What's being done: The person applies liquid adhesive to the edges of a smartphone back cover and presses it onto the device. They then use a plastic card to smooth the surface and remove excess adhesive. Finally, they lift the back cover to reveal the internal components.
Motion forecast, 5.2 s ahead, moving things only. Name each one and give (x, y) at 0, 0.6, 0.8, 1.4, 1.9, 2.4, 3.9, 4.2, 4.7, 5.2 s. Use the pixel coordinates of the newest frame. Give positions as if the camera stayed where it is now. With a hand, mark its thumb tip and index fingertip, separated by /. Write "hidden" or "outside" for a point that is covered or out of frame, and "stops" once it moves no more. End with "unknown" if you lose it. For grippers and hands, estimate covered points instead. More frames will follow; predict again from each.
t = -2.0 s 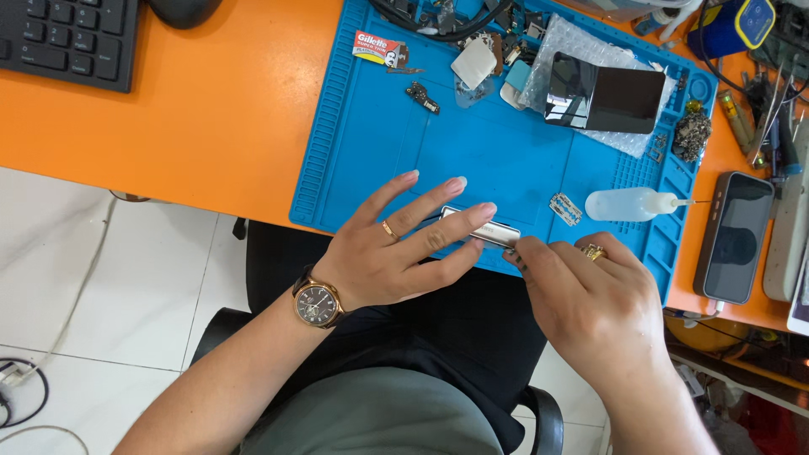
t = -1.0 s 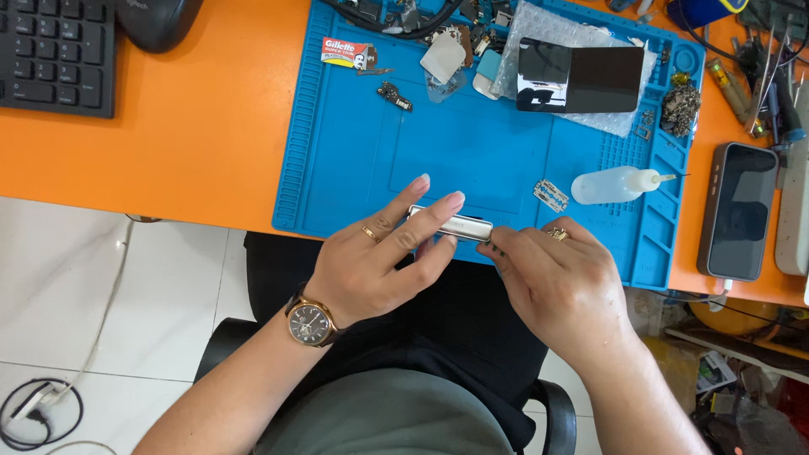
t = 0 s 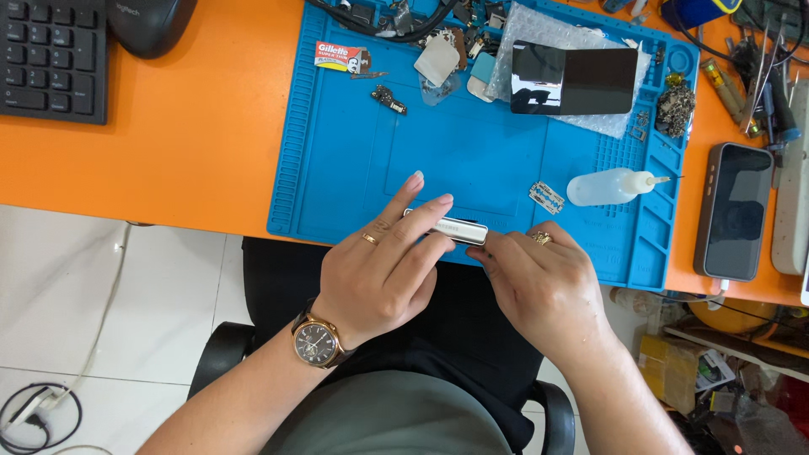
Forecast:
silver folding smartphone: (447, 229) (447, 230) (449, 230) (448, 231) (454, 221) (450, 202) stops
clear plastic card with green stripes: (481, 255) (481, 256) (480, 258) (487, 251) (492, 244) (494, 221) (489, 210) (489, 213) (487, 218) (488, 221)
left hand: (443, 241)/(447, 242) (444, 238)/(446, 242) (443, 237)/(447, 242) (439, 236)/(447, 243) (439, 230)/(449, 235) (452, 232)/(454, 202) (442, 234)/(453, 179) (441, 233)/(452, 180) (441, 228)/(450, 181) (443, 212)/(444, 199)
right hand: (475, 250)/(484, 251) (477, 249)/(483, 260) (478, 251)/(486, 262) (477, 249)/(483, 249) (491, 247)/(482, 250) (485, 226)/(486, 223) (473, 216)/(473, 222) (473, 217)/(472, 224) (476, 221)/(472, 220) (479, 225)/(476, 220)

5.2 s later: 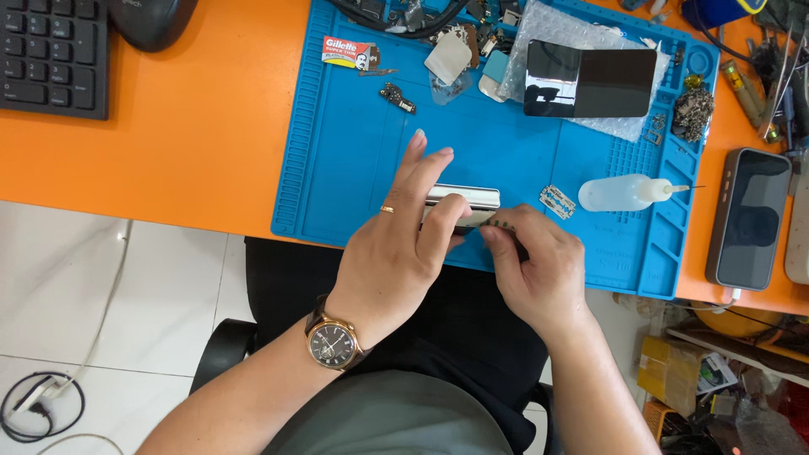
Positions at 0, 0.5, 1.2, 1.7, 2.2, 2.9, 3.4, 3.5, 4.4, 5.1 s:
left hand: (455, 215)/(458, 203) (455, 213)/(459, 205) (453, 213)/(459, 206) (453, 213)/(459, 206) (457, 210)/(459, 206) (457, 211)/(460, 206) (454, 209)/(459, 208) (457, 209)/(458, 208) (463, 208)/(457, 207) (466, 221)/(444, 214)

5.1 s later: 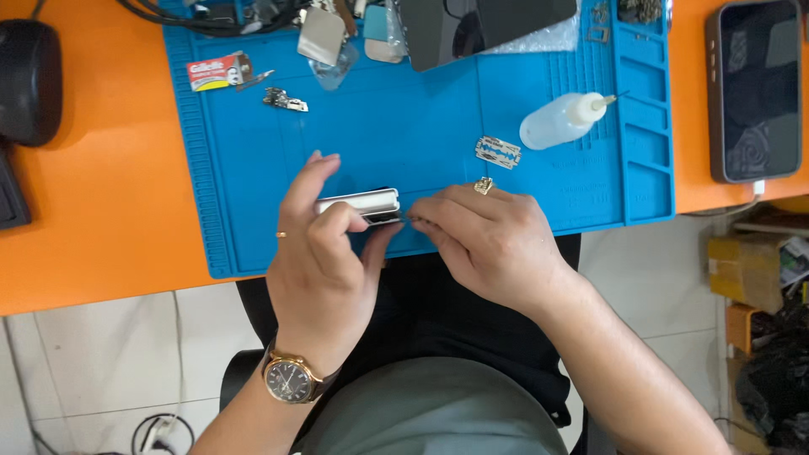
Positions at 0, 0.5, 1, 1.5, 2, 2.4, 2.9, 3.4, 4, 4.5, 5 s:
silver folding smartphone: (360, 207) (362, 220) (363, 229) (362, 230) (362, 230) (360, 233) (361, 235) (363, 238) (366, 237) (365, 242) (365, 245)
cream and black phone back cover: (373, 224) (371, 237) (373, 250) (373, 252) (373, 251) (371, 257) (375, 260) (374, 269) (380, 267) stops
clear plastic card with green stripes: (416, 222) (421, 237) (424, 258) (419, 251) (414, 245) (411, 240) hidden hidden hidden hidden hidden
left hand: (394, 216)/(350, 221) (401, 226)/(352, 234) (396, 237)/(353, 245) (396, 239)/(352, 249) (392, 237)/(354, 244) (387, 238)/(352, 248) (385, 241)/(359, 250) (380, 246)/(360, 256) (381, 247)/(366, 256) (380, 255)/(365, 270) (377, 260)/(358, 281)
right hand: (421, 218)/(413, 211) (441, 227)/(432, 216) (443, 244)/(440, 234) (440, 227)/(434, 232) (434, 226)/(435, 236) (434, 231)/(430, 232) (427, 233)/(430, 236) (436, 235)/(430, 234) (430, 241)/(435, 243) (435, 242)/(426, 230) (430, 241)/(429, 235)

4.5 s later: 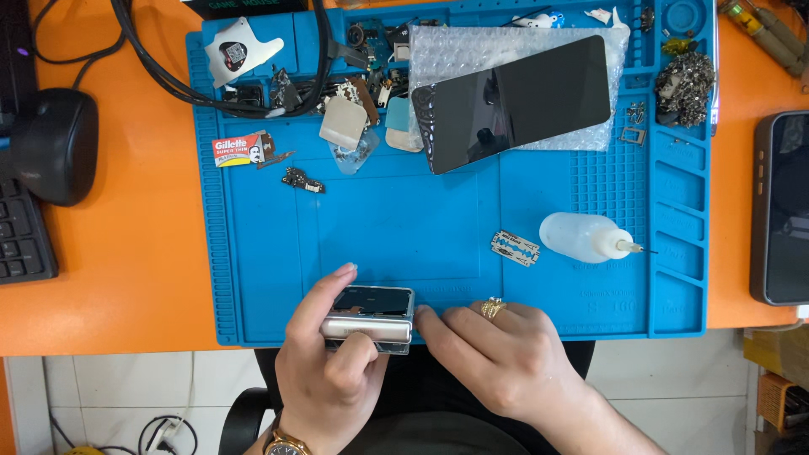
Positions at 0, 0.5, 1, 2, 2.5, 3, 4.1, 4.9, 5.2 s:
silver folding smartphone: (369, 316) (370, 316) (369, 315) (371, 317) (372, 317) (332, 313) (361, 309) (355, 320) (359, 316)
cream and black phone back cover: (383, 349) (384, 346) (385, 346) (385, 347) (388, 343) hidden (355, 319) (343, 339) (348, 338)
left hand: (385, 326)/(366, 350) (383, 329)/(360, 358) (382, 328)/(362, 353) (383, 330)/(372, 339) (387, 327)/(373, 330) (367, 338)/(326, 325) (369, 372)/(336, 341) (359, 381)/(342, 350) (367, 380)/(342, 353)
right hand: (433, 330)/(424, 316) (430, 325)/(429, 319) (429, 321)/(424, 310) (446, 322)/(438, 311) (403, 296)/(382, 251) (351, 346)/(339, 339) (376, 330)/(373, 323) (365, 339)/(354, 329) (364, 334)/(357, 321)

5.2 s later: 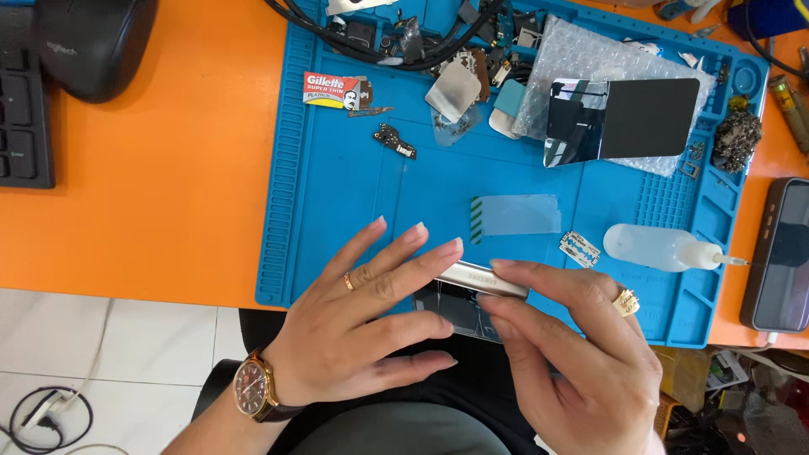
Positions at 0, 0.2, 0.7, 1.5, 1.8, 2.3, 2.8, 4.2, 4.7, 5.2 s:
silver folding smartphone: (474, 291) (475, 289) (474, 290) (459, 297) (475, 296) (483, 258) (470, 357) (422, 318) (434, 326) (475, 376)
cream and black phone back cover: (459, 312) (459, 312) (457, 318) (453, 328) (457, 319) (480, 264) (468, 361) (424, 320) (447, 322) (490, 342)
left hand: (459, 358)/(445, 327) (458, 358)/(444, 329) (457, 356)/(436, 337) (441, 339)/(470, 252) (443, 326)/(461, 273) (473, 373)/(438, 244) outside/(471, 231) (315, 251)/(473, 267) (330, 261)/(475, 243) (386, 274)/(518, 285)
right hand: (497, 309)/(485, 294) (496, 305)/(485, 299) (498, 307)/(483, 292) (474, 316)/(420, 300) (522, 329)/(506, 261) (534, 255)/(508, 219) (536, 394)/(509, 287) (544, 387)/(500, 313) (544, 404)/(534, 331) (552, 371)/(579, 354)

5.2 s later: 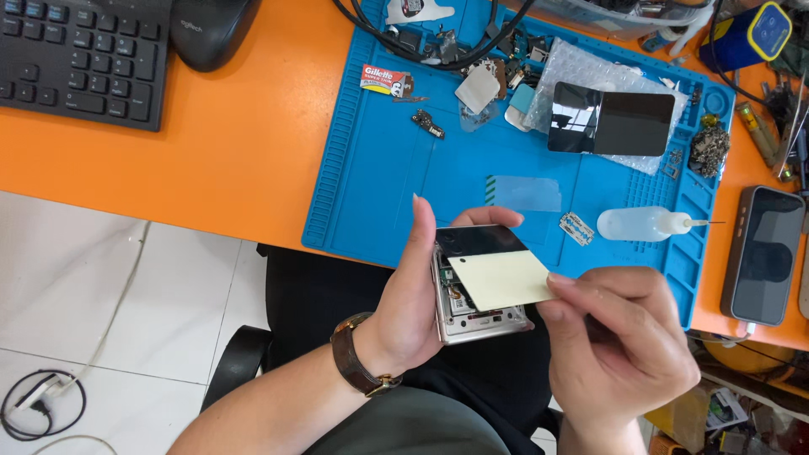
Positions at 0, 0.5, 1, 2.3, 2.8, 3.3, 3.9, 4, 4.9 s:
silver folding smartphone: (482, 288) (496, 304) (499, 317) (500, 287) (512, 304) (501, 310) (483, 304) (487, 314) (491, 311)
cream and black phone back cover: (494, 268) (523, 263) (543, 272) (539, 262) (509, 317) (480, 322) (535, 293) (545, 285) (554, 289)
left hand: (418, 202)/(519, 220) (445, 220)/(543, 247) (475, 235)/(566, 269) (463, 233)/(528, 218) (471, 294)/(526, 210) (448, 268)/(534, 224) (473, 256)/(526, 262) (476, 260)/(527, 273) (497, 263)/(524, 266)
right hand: (542, 288)/(564, 276) (586, 276)/(591, 254) (610, 276)/(608, 257) (596, 286)/(594, 270) (541, 363)/(561, 343) (488, 379)/(514, 359) (596, 336)/(595, 310) (611, 306)/(609, 289) (508, 303)/(504, 285)

